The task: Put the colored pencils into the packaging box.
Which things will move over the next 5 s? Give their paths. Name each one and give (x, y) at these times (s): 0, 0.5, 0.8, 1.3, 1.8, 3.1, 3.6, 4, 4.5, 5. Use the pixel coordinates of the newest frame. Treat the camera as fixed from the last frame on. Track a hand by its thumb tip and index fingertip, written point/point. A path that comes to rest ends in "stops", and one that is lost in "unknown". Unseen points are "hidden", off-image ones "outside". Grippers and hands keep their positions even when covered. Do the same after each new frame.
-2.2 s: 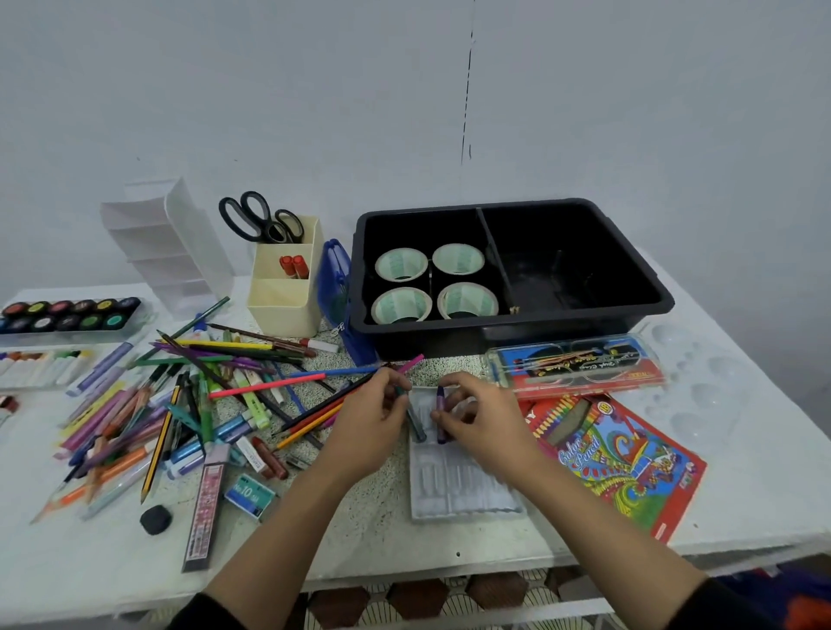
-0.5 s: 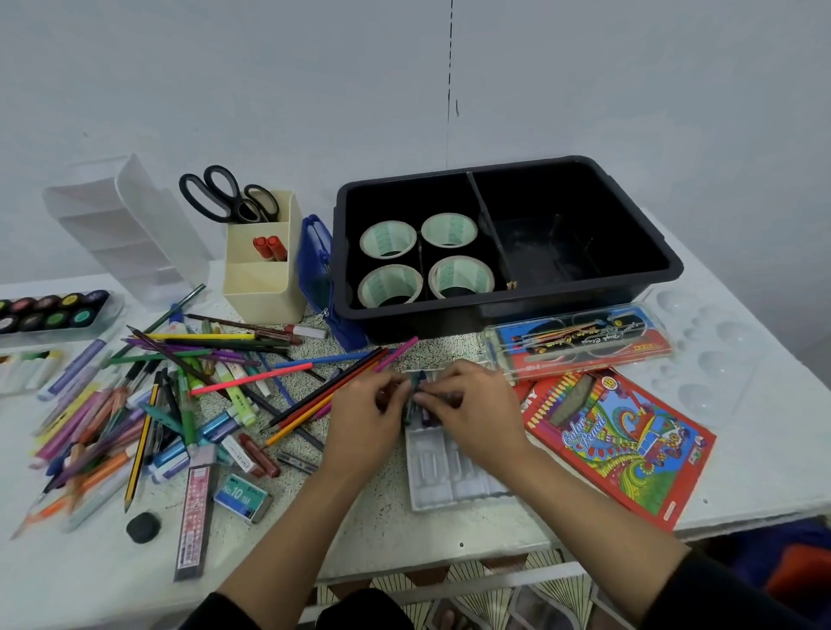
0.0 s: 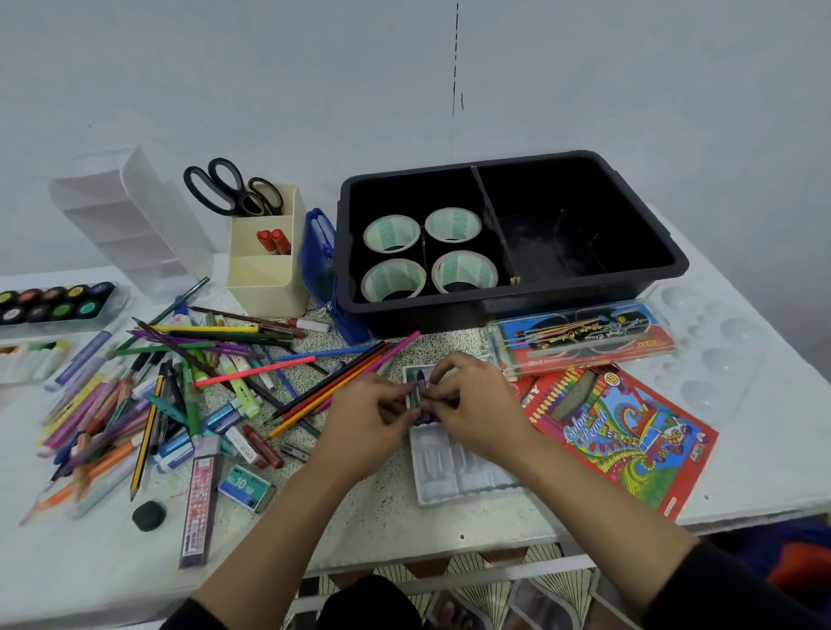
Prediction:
white oil pastel: hidden hidden (346, 411) (335, 407) (367, 364) (433, 393) (433, 391) (436, 392) (427, 390) (427, 390)
gray oil pastel: hidden hidden (367, 389) (362, 390) (405, 331) (445, 391) (444, 390) (446, 390) (444, 392) (431, 389)
bunch of pink, orange and black pencils: (338, 386) (350, 369) (326, 373) (316, 367) hidden (324, 396) stops
left hand: (419, 406)/(418, 375) (365, 396)/(363, 376) (336, 392)/(337, 360) (365, 412)/(342, 411) (371, 362)/(372, 362) (435, 398)/(433, 373) (436, 405)/(434, 377) (434, 406)/(429, 384) (399, 393)/(412, 377) (312, 469)/(319, 454)
right hand: (420, 400)/(420, 399) (417, 390)/(419, 389) (387, 381)/(377, 381) (392, 365)/(370, 371) (406, 334)/(400, 298) (444, 393)/(429, 355) (444, 394)/(440, 391) (444, 400)/(441, 386) (439, 393)/(441, 380) (428, 389)/(430, 367)

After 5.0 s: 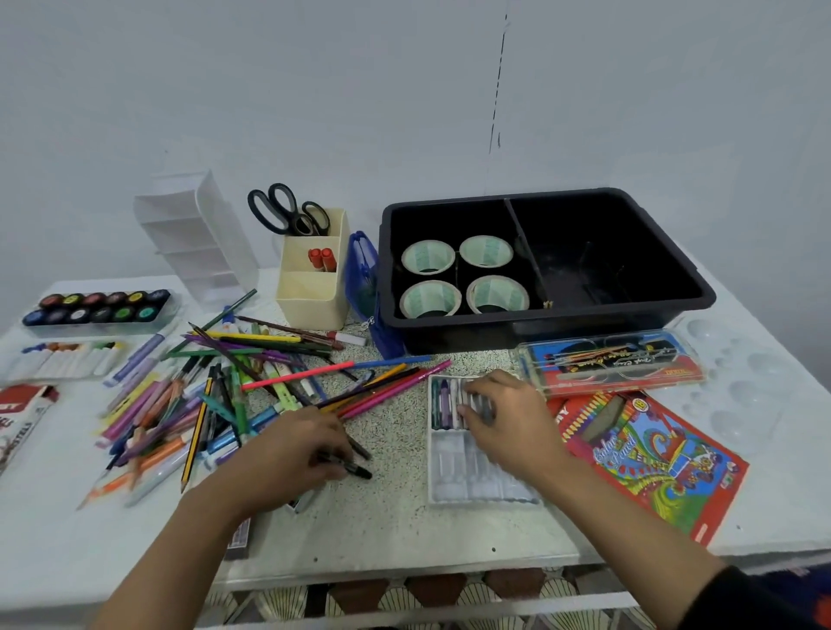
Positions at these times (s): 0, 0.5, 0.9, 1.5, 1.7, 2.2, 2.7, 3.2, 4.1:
black oil pastel: (348, 466) (389, 400) (477, 398) (486, 396) (486, 397) (486, 397) hidden hidden hidden
red colored pencil box: (644, 460) (644, 460) (644, 460) (644, 460) (644, 460) (644, 460) (632, 462) (632, 463) (606, 387)
blue and red paintbrush pack: (612, 362) (612, 362) (612, 362) (612, 362) (612, 362) (612, 362) (608, 364) (605, 364) (590, 358)
left hand: (349, 474)/(356, 460) (407, 409)/(409, 397) (477, 391)/(471, 373) (502, 403)/(490, 401) (489, 411)/(483, 394) (498, 421)/(481, 394) (562, 402)/(578, 367) (575, 390)/(574, 366) (554, 380)/(564, 361)
right hand: (461, 404)/(463, 383) (514, 400)/(505, 386) (515, 405)/(514, 387) (511, 413)/(502, 399) (511, 412)/(502, 399) (542, 390)/(533, 387) (565, 438)/(588, 430) (566, 457)/(579, 400) (654, 391)/(660, 399)

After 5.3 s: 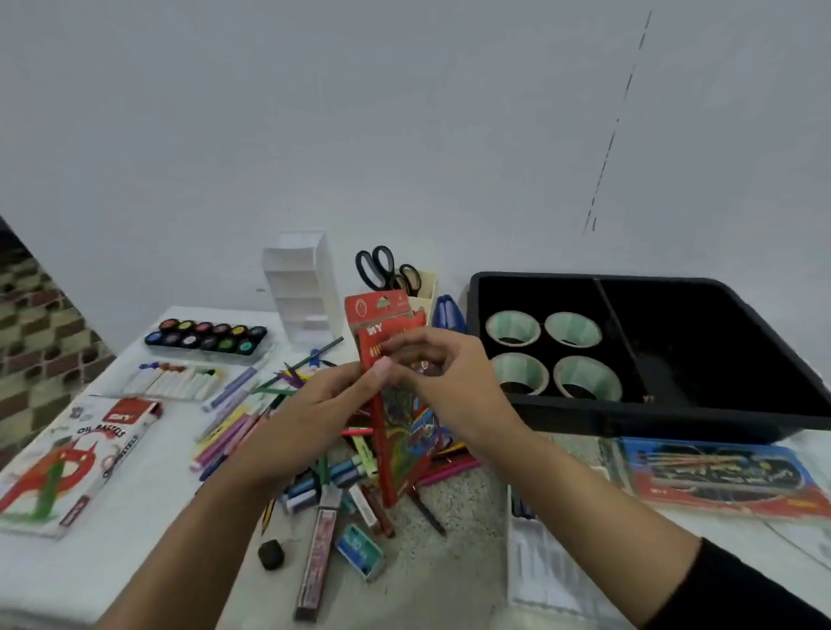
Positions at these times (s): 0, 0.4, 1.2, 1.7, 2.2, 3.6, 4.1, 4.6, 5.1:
red colored pencil box: (396, 396) (307, 393) (290, 431) (269, 426) (224, 443) (235, 466) (194, 443) (144, 423) (153, 415)
red colored pencil: hidden hidden (408, 469) (404, 396) (380, 341) (300, 378) hidden hidden hidden
left hand: (384, 363)/(415, 379) (277, 347)/(301, 355) (293, 371)/(306, 368) (270, 362)/(281, 365) (248, 362)/(265, 366) (268, 384)/(284, 390) (241, 371)/(252, 381) (216, 365)/(214, 355) (216, 371)/(211, 366)
right hand: (383, 363)/(385, 348) (380, 368)/(367, 367) (415, 468)/(406, 467) (385, 397)/(382, 398) (420, 316)/(413, 310) (298, 384)/(304, 380) (324, 383)/(314, 379) (304, 365)/(305, 365) (278, 367)/(288, 369)

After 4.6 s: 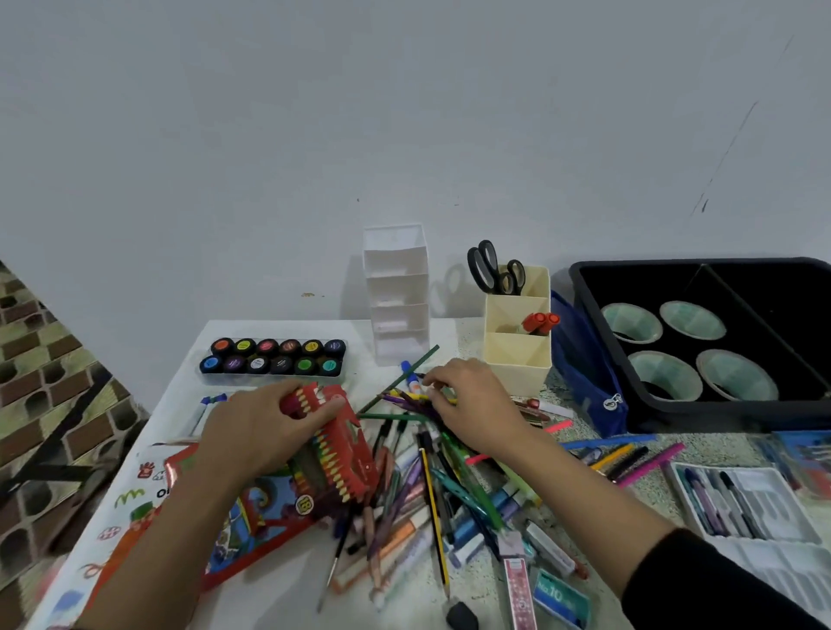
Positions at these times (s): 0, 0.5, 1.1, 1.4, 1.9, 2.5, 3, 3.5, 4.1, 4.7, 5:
red colored pencil box: (279, 483) (276, 469) (274, 468) (276, 468) (270, 474) (271, 465) stops
dark brown colored pencil: hidden (432, 406) (395, 350) (383, 394) (353, 416) (344, 411) (338, 412) (335, 412) (330, 414) hidden hidden
left hand: (343, 398)/(312, 382) (332, 403)/(304, 393) (352, 429)/(305, 400) (346, 424)/(305, 400) (300, 415)/(297, 429) (304, 405)/(300, 423) (321, 409)/(321, 420) (315, 411)/(314, 423) (320, 414)/(315, 428) (318, 415)/(307, 432) (318, 414)/(311, 425)
right hand: (429, 385)/(422, 383) (393, 389)/(398, 389) (371, 341)/(366, 347) (403, 318)/(397, 330) (392, 371)/(387, 379) (377, 402)/(380, 398) (345, 419)/(338, 412) (341, 405)/(335, 406) (331, 411)/(329, 410) (414, 374)/(415, 381) (403, 389)/(407, 395)

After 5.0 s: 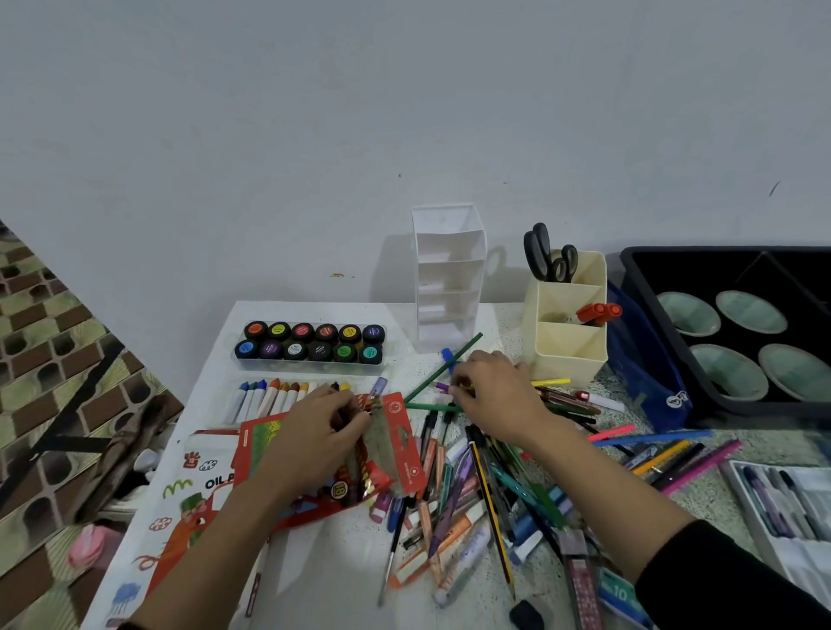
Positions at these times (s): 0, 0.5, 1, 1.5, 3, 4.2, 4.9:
purple colored pencil: (483, 395) (455, 367) (416, 377) (397, 405) hidden hidden hidden
dark green colored pencil: (443, 368) (443, 368) (443, 368) (443, 368) (438, 341) (413, 426) (385, 429)
left hand: (367, 406)/(359, 418) (365, 407)/(357, 419) (362, 406)/(356, 418) (370, 404)/(360, 419) (371, 417)/(358, 431) (385, 440)/(374, 408) (391, 448)/(374, 405)
right hand: (451, 381)/(454, 386) (440, 355)/(440, 360) (453, 348)/(459, 339) (405, 406)/(407, 401) (460, 353)/(453, 343) (407, 429)/(409, 422) (383, 428)/(384, 434)

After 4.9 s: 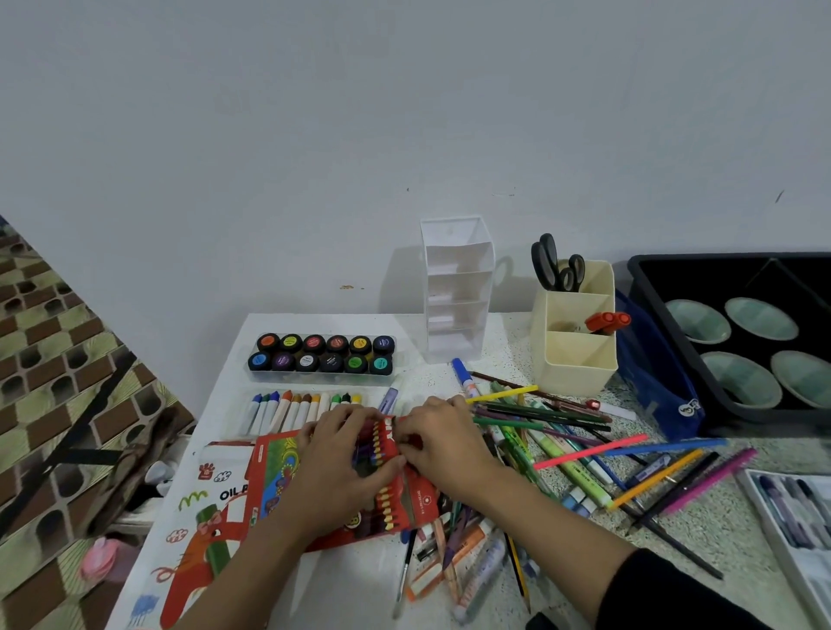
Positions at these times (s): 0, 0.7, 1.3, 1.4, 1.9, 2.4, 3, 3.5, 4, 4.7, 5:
green colored pencil: (500, 422) (465, 417) (437, 360) (440, 385) (436, 414) (422, 448) (401, 452) hidden hidden hidden hidden
yellow colored pencil: (483, 397) (483, 397) (483, 397) (483, 397) (483, 397) (483, 397) (483, 397) (475, 400) (431, 375) (417, 455) (417, 453)
left hand: (404, 458)/(386, 415) (416, 457)/(384, 411) (386, 446)/(382, 413) (386, 445)/(383, 414) (391, 450)/(383, 414) (394, 450)/(385, 411) (396, 452)/(385, 414) (397, 454)/(383, 415) (394, 450)/(385, 417) (391, 449)/(381, 419) (399, 451)/(386, 420)
right hand: (396, 438)/(397, 444) (452, 397)/(450, 397) (443, 374)/(449, 381) (441, 364)/(444, 374) (474, 377)/(455, 391) (425, 450)/(413, 450) (402, 440)/(404, 442) (440, 388)/(443, 382) (426, 344)/(422, 347) (432, 449)/(436, 446) (407, 452)/(408, 452)

